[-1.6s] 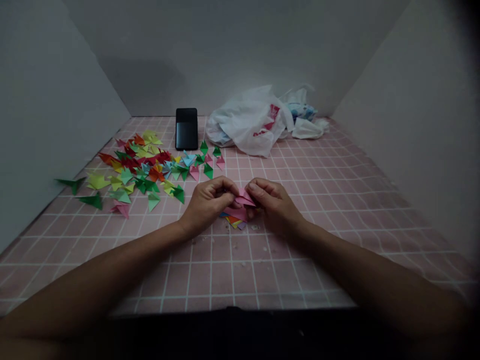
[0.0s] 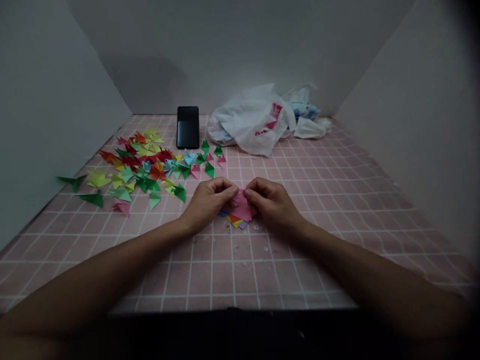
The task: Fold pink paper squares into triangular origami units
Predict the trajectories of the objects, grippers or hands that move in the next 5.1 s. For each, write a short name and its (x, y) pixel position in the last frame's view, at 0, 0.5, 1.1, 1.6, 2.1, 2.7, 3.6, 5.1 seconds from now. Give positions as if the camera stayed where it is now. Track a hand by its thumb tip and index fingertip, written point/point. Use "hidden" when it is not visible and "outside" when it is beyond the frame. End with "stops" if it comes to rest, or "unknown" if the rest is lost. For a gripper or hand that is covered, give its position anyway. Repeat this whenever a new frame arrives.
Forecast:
left hand: (242, 189)/(236, 194) (241, 186)/(236, 191) (240, 191)/(235, 194) (241, 189)/(236, 193) (244, 189)/(239, 193) (243, 192)/(237, 193) (245, 193)/(239, 197) (246, 192)/(240, 184)
right hand: (242, 191)/(248, 199) (241, 195)/(246, 199) (242, 198)/(246, 203) (241, 194)/(245, 202) (241, 194)/(245, 201) (241, 197)/(245, 205) (243, 192)/(244, 204) (250, 181)/(253, 193)

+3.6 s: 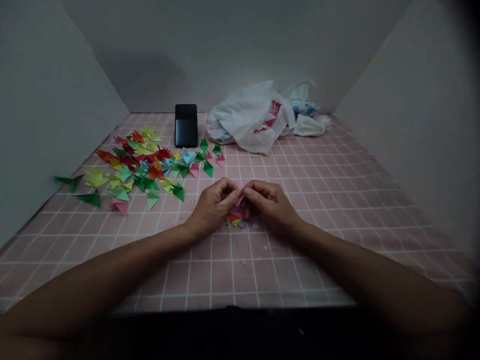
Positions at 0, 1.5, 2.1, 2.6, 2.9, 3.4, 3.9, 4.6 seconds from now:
folded pink origami paper: (241, 196) (243, 187) (243, 187) (243, 186) (243, 186) (238, 182) (236, 185) (239, 193)
left hand: (244, 191)/(238, 196) (245, 190)/(239, 183) (243, 193)/(240, 181) (239, 189)/(237, 185) (240, 188)/(238, 186) (233, 181)/(225, 167) (240, 183)/(234, 190) (246, 188)/(239, 193)
right hand: (242, 190)/(244, 203) (249, 180)/(253, 192) (249, 181)/(252, 192) (250, 180)/(253, 191) (250, 179)/(253, 190) (246, 182)/(250, 191) (241, 189)/(245, 198) (241, 191)/(247, 199)

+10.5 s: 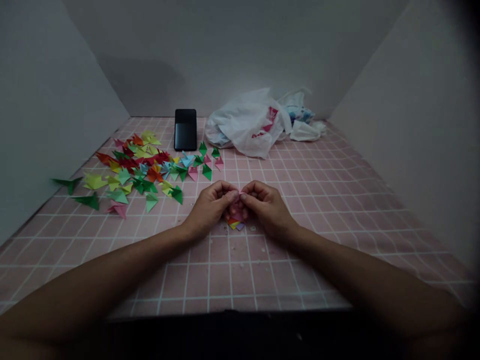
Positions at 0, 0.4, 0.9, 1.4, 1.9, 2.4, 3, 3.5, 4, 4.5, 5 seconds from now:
left hand: (241, 192)/(237, 195) (244, 196)/(237, 191) (242, 198)/(237, 190) (242, 198)/(236, 191) (239, 194)/(234, 189) (240, 195)/(236, 194) (239, 195)/(236, 190) (239, 195)/(235, 193) (235, 198)/(235, 196) stops
right hand: (238, 195)/(243, 197) (239, 195)/(244, 195) (244, 193)/(240, 199) (244, 194)/(237, 201) (243, 193)/(243, 196) (241, 195)/(250, 189) (243, 194)/(250, 186) (242, 196)/(251, 185) (245, 194)/(249, 186) (243, 190)/(246, 197) (240, 189)/(244, 195)

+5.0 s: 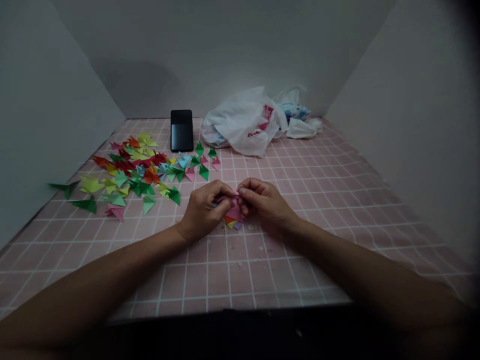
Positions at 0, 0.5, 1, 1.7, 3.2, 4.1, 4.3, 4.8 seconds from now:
folded pink origami paper: (235, 197) (235, 197) (234, 196) (234, 197) (232, 206) stops
left hand: (228, 199)/(234, 198) (228, 199)/(233, 198) (238, 195)/(232, 189) (235, 191)/(229, 197) (241, 192)/(232, 200) (238, 193)/(231, 199) (238, 195)/(231, 201) (240, 197)/(233, 202)

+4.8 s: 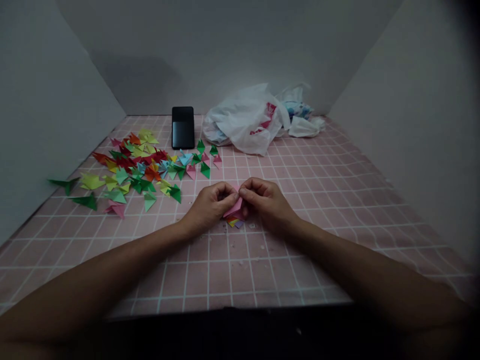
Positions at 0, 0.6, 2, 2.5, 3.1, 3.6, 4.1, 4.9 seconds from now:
folded pink origami paper: (235, 205) (240, 199) (240, 192) (240, 193) (241, 195) (237, 200) stops
right hand: (237, 190)/(242, 197) (244, 186)/(248, 193) (245, 182)/(250, 190) (245, 182)/(250, 190) (246, 183)/(251, 190) (244, 189)/(247, 196) stops

